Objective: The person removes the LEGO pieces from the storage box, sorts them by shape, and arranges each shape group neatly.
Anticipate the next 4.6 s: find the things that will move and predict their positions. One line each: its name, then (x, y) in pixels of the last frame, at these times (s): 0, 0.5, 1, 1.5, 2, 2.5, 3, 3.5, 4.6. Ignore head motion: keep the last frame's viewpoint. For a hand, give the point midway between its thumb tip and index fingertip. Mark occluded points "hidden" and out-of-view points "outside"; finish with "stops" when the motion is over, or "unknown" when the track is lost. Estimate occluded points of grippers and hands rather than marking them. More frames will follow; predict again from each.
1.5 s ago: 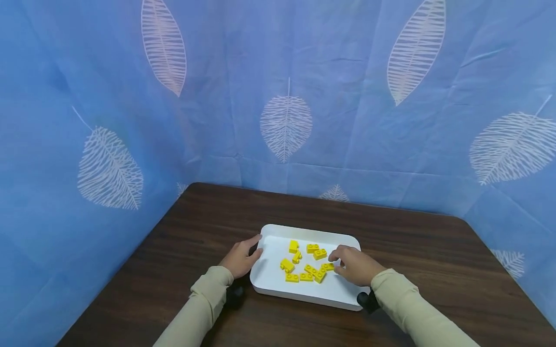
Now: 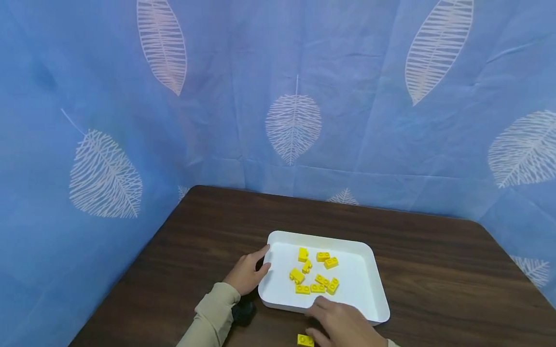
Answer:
flat yellow LEGO brick: (321, 280) (321, 280) (324, 277) (331, 345) stops
flat yellow LEGO brick: (317, 288) (317, 288) (317, 288) (317, 288) (317, 288) (317, 288) (314, 288) (344, 290) outside
right hand: (312, 327) (331, 282) (331, 281) outside (335, 316) (327, 288) (326, 289) (354, 296) (369, 310)

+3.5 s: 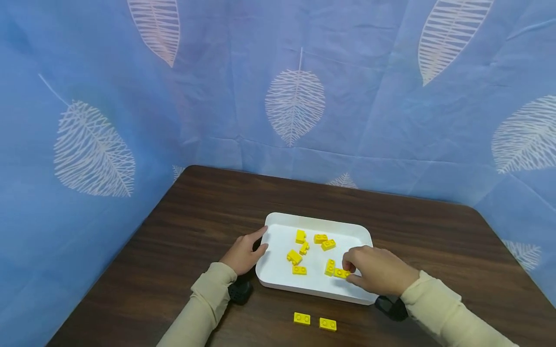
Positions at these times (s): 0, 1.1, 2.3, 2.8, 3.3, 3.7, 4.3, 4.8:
flat yellow LEGO brick: (342, 274) (352, 329) stops
flat yellow LEGO brick: (300, 271) (300, 271) (308, 260) (378, 313) (379, 333) (377, 332) (377, 332) hidden
right hand: (353, 280) (367, 294) (317, 264) (385, 318) (388, 339) (381, 293) (330, 256) (312, 252)

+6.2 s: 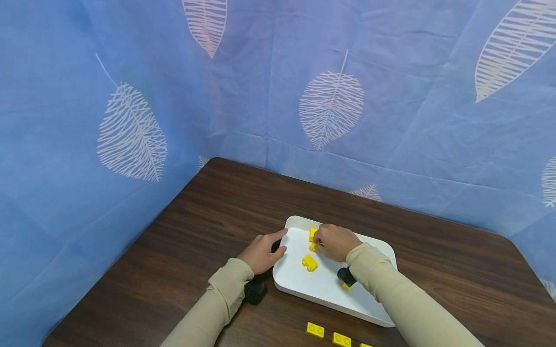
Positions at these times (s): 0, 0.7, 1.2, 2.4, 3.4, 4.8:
flat yellow LEGO brick: (313, 248) (316, 249) (316, 254) (326, 247) stops
right hand: (322, 247) (320, 252) (322, 255) (331, 249) (335, 246) (334, 255)

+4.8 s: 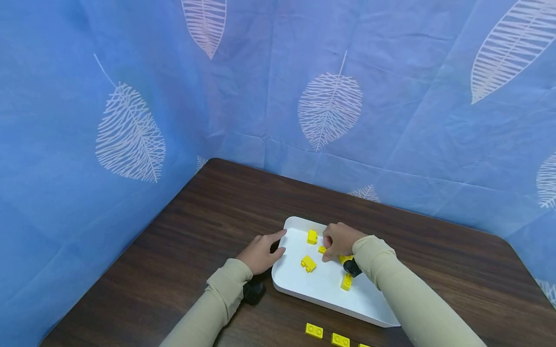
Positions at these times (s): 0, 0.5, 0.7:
flat yellow LEGO brick: (323, 250) (330, 249) (348, 249)
right hand: (333, 255) (338, 253) (357, 256)

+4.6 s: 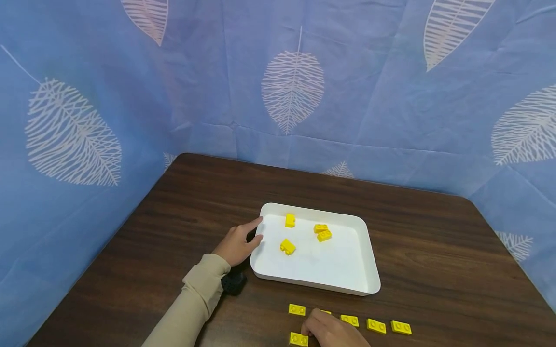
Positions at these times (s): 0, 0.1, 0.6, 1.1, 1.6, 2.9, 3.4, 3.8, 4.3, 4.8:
yellow LEGO brick: (324, 235) (324, 235) (324, 235) (324, 235) (324, 238) (331, 241) (338, 281) (329, 330) (327, 339) (326, 339)
right hand: (306, 346) (305, 345) (311, 328) (339, 259) (333, 239) (339, 245) (345, 289) (336, 340) outside (336, 303)

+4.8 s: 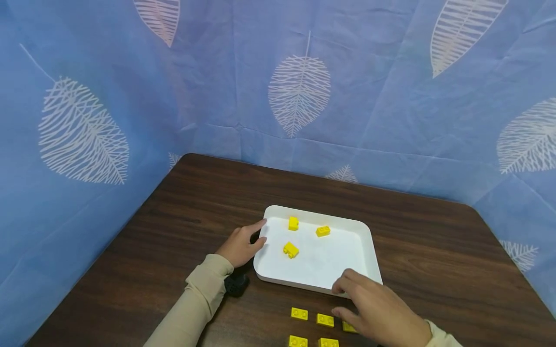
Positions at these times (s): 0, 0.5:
right hand: (339, 307) (309, 257)

